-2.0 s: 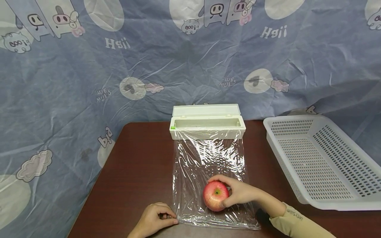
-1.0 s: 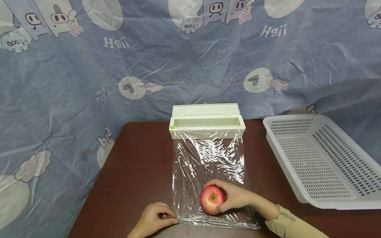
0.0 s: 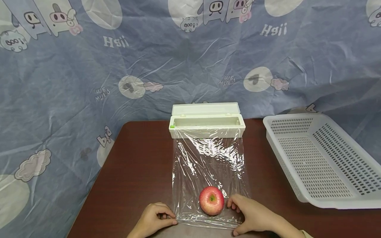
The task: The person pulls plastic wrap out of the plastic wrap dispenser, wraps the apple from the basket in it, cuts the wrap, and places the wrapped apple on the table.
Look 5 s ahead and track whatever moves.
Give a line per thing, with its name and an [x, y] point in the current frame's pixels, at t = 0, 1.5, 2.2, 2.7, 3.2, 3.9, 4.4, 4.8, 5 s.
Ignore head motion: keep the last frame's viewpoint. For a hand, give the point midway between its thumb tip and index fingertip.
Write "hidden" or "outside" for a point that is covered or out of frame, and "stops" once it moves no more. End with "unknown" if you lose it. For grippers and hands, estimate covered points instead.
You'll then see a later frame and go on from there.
clear plastic wrap sheet: [210, 177] [211, 173] [211, 174] [211, 174] [211, 174] [211, 172] [211, 170] stops
left hand: [180, 221] [181, 205] [192, 207] [209, 210] [212, 207] [211, 204] [212, 198] [211, 192] [211, 188]
right hand: [235, 222] [243, 209] [237, 207] [226, 204] [222, 203] [222, 199] [223, 196] [224, 192] [225, 189]

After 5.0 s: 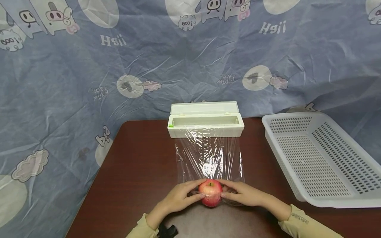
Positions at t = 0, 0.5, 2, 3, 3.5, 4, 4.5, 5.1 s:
red apple: [211, 192] [210, 188] [212, 185] [210, 177] [210, 172] [210, 168] [209, 165] [209, 164]
clear plastic wrap sheet: [210, 167] [209, 165] [210, 165] [209, 162] [210, 159] [210, 156] stops
left hand: [209, 188] [209, 180] [210, 188] [210, 177] [209, 172] [209, 168] [208, 166] [208, 163]
right hand: [223, 188] [225, 184] [224, 185] [221, 177] [220, 173] [220, 170] [220, 165] [219, 163]

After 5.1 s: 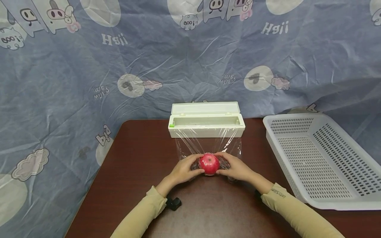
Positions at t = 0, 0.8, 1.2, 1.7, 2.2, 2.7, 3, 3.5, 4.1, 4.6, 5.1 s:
red apple: [209, 164] [208, 155] [208, 150] [208, 148] [208, 147] [207, 143] stops
clear plastic wrap sheet: [209, 153] [208, 149] [208, 147] [208, 146] [208, 145] [208, 143] stops
left hand: [208, 163] [207, 152] [206, 146] [205, 143] [206, 146] [205, 140] [205, 140] [202, 141] [198, 141] [185, 133] [177, 126]
right hand: [219, 164] [219, 154] [219, 148] [219, 144] [219, 148] [219, 142] [219, 142] [222, 143] [225, 142] [221, 134] [204, 124]

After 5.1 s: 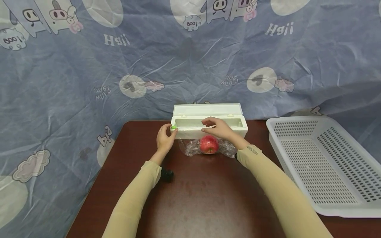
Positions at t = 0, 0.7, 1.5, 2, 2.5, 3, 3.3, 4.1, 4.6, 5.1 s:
right hand: [206, 126] [191, 125] [179, 127] [179, 127] [178, 127] [178, 127] [178, 127] [179, 127] stops

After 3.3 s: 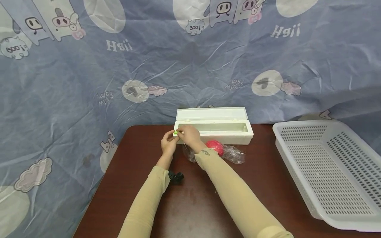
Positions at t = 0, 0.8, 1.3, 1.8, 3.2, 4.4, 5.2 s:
green slide cutter: [176, 132] [177, 132] [178, 133] [180, 133] [183, 133] [192, 133] [204, 132]
right hand: [181, 132] [182, 132] [184, 132] [185, 132] [189, 132] [197, 132] [210, 132]

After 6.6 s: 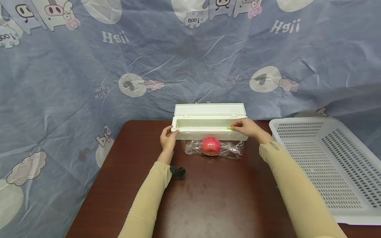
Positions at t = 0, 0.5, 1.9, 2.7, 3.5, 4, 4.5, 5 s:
red apple: [210, 146] [210, 146] [210, 146] [210, 146] [211, 146] [211, 147] [212, 151] [212, 156]
clear plastic wrap sheet: [213, 147] [213, 147] [213, 147] [213, 147] [216, 150] [216, 151] [217, 155] [216, 158]
green slide cutter: [230, 128] [234, 128] [247, 128] hidden [248, 128] stops
left hand: [180, 128] [180, 128] [180, 128] [180, 128] [209, 142] [211, 147] [212, 149] [212, 154]
right hand: [235, 128] [240, 128] [254, 128] [244, 119] [222, 143] [218, 147] [220, 148] [221, 155]

